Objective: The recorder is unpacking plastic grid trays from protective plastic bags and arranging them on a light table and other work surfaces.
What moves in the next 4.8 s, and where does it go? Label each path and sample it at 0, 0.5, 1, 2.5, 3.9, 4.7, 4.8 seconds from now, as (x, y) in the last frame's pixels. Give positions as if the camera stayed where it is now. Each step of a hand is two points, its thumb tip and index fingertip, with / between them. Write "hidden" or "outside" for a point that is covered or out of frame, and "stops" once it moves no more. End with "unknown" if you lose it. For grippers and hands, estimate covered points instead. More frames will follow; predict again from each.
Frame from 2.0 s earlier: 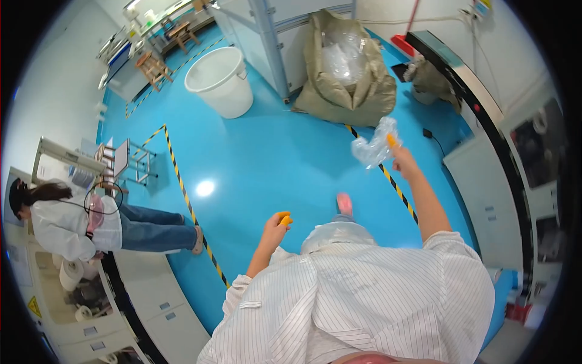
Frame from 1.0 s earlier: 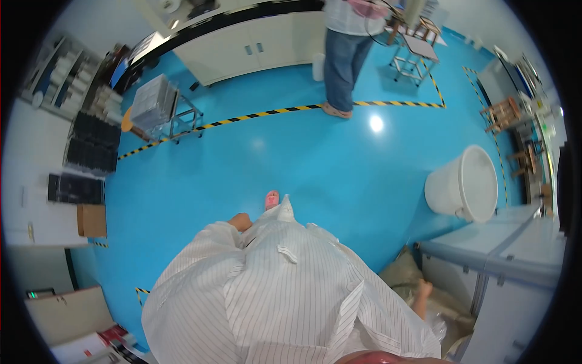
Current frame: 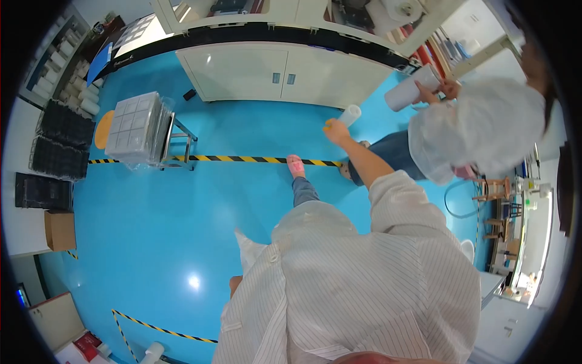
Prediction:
small metal cutter: hidden (352, 57) hidden hidden (200, 181) hidden hidden
left hand: (241, 276)/(241, 280) (277, 224)/(276, 226) (278, 180)/(277, 182) (161, 136)/(161, 132) (174, 157)/(177, 151) (212, 126)/(216, 124) (210, 142)/(213, 143)
right hand: (325, 129)/(329, 122) (356, 64)/(358, 57) (358, 62)/(359, 62) (181, 102)/(180, 106) (152, 134)/(155, 134) (293, 97)/(293, 97) (317, 79)/(319, 81)

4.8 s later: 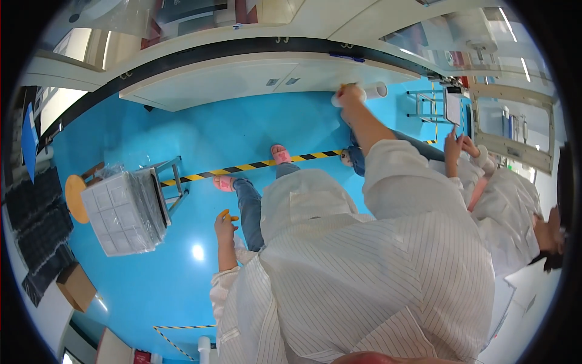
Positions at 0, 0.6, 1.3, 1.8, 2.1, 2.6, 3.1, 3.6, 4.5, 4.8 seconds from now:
bundle of bagged grid trays: (116, 215) (116, 215) (116, 215) (116, 215) (116, 215) (116, 211) (111, 212) (102, 213) (113, 212) (114, 215)
left hand: (229, 215)/(229, 209) (259, 234)/(257, 236) (153, 215)/(153, 210) (151, 218)/(151, 215) (139, 233)/(139, 232) (142, 228)/(144, 229) (121, 193)/(116, 199) (114, 196)/(109, 196) (110, 227)/(109, 232) (108, 236)/(116, 236)
right hand: (339, 92)/(342, 94) (376, 67)/(380, 67) (369, 91)/(365, 79) (158, 201)/(160, 192) (129, 166)/(131, 160) (124, 168)/(125, 164) (122, 176)/(124, 173) (107, 182)/(108, 180) (91, 203)/(94, 200) (92, 216)/(92, 212)

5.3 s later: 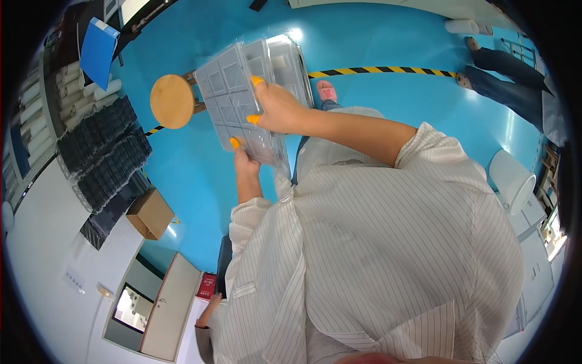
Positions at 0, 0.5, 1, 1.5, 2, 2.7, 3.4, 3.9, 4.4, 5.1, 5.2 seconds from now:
bundle of bagged grid trays: (236, 102) (248, 95) (251, 99) (241, 92) (240, 85) (258, 87) (230, 94) (235, 100) (254, 93) (240, 103) (241, 101)
left hand: (232, 142)/(246, 136) (305, 139)/(273, 114) (314, 139)/(282, 108) (302, 123)/(277, 111) (288, 117)/(273, 114) (240, 138)/(229, 123) (276, 135)/(260, 129) (272, 137)/(268, 139) (240, 145)/(238, 146) (284, 142)/(274, 140) (284, 141)/(275, 137)
right hand: (254, 118)/(254, 84) (278, 83)/(284, 86) (291, 111)/(295, 97) (276, 89)/(276, 99) (286, 98)/(289, 87) (311, 94)/(317, 87) (265, 118)/(268, 112) (277, 114)/(273, 109) (291, 121)/(292, 121) (259, 78)/(261, 58) (263, 79)/(270, 58)

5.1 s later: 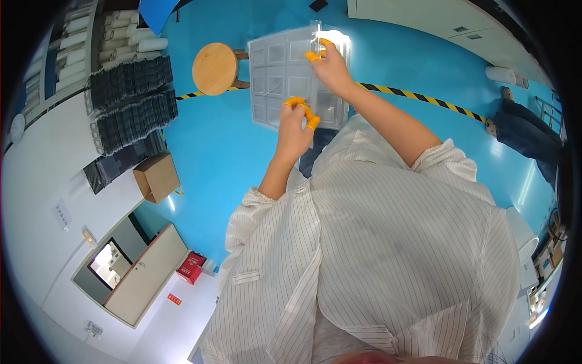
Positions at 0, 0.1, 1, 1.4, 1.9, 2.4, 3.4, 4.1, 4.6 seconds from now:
bundle of bagged grid trays: (284, 77) (286, 76) (298, 86) (286, 88) (289, 84) (303, 88) (314, 77) (299, 78) (301, 74)
single nine-window grid tray: hidden hidden hidden hidden hidden hidden (201, 104) (208, 102) (211, 90)
clear plastic bag: hidden hidden hidden hidden hidden hidden (200, 105) (208, 102) (211, 91)
left hand: (316, 120)/(308, 115) (317, 120)/(309, 114) (314, 36)/(316, 19) (299, 46)/(302, 34) (277, 42)/(282, 43) (237, 46)/(243, 46) (154, 89)/(158, 87) (161, 80)/(166, 76) (177, 70)/(180, 67)
right hand: (310, 56)/(316, 41) (313, 59)/(323, 44) (320, 62)/(323, 59) (301, 72)/(301, 63) (313, 55)/(325, 45) (309, 50)/(313, 47) (324, 79)/(336, 51) (254, 115)/(254, 100) (249, 81)/(261, 73)

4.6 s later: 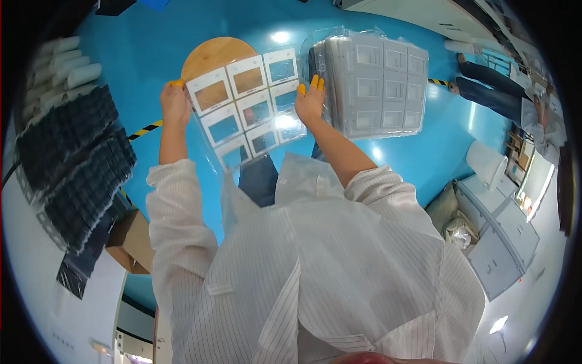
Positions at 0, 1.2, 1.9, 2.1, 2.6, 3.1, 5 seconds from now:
single nine-window grid tray: (250, 106) (245, 111) (250, 116) (255, 117) (261, 132) (352, 140) (419, 210)
clear plastic bag: (250, 108) (244, 112) (255, 119) (260, 120) (278, 96) (271, 105) (251, 88)
left hand: (179, 83)/(183, 77) (181, 107)/(182, 100) (184, 96)/(188, 85) (200, 82)/(207, 71) (241, 63)/(247, 53) (218, 101)/(209, 95) (192, 98)/(194, 98)
right hand: (301, 89)/(316, 77) (323, 47)/(319, 34) (282, 46)/(290, 50) (271, 49)/(286, 50) (281, 87)/(294, 90) (417, 143)/(416, 144) (432, 276)/(436, 268)

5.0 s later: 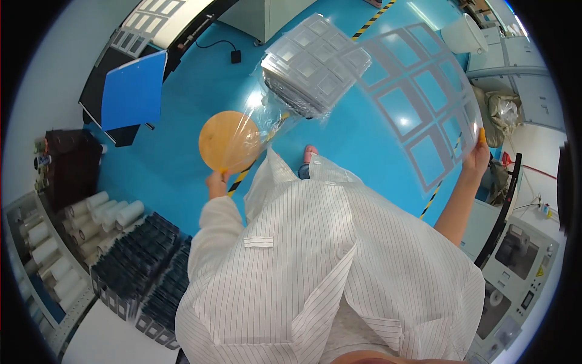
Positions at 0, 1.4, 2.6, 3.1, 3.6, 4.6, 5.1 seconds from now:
single nine-window grid tray: (418, 98) (426, 69) (445, 45) (458, 55) (455, 58) (331, 129) (189, 270)
clear plastic bag: (252, 132) (264, 119) (264, 119) (264, 119) (264, 119) (264, 119) (253, 126)
left hand: (220, 164)/(221, 164) (151, 122)/(148, 121) unknown
right hand: (482, 132)/(477, 122) (479, 100)/(476, 95) (483, 71)/(480, 69) (489, 95)/(485, 92) (485, 96)/(482, 93) (342, 42)/(334, 47) (262, 127)/(251, 119)

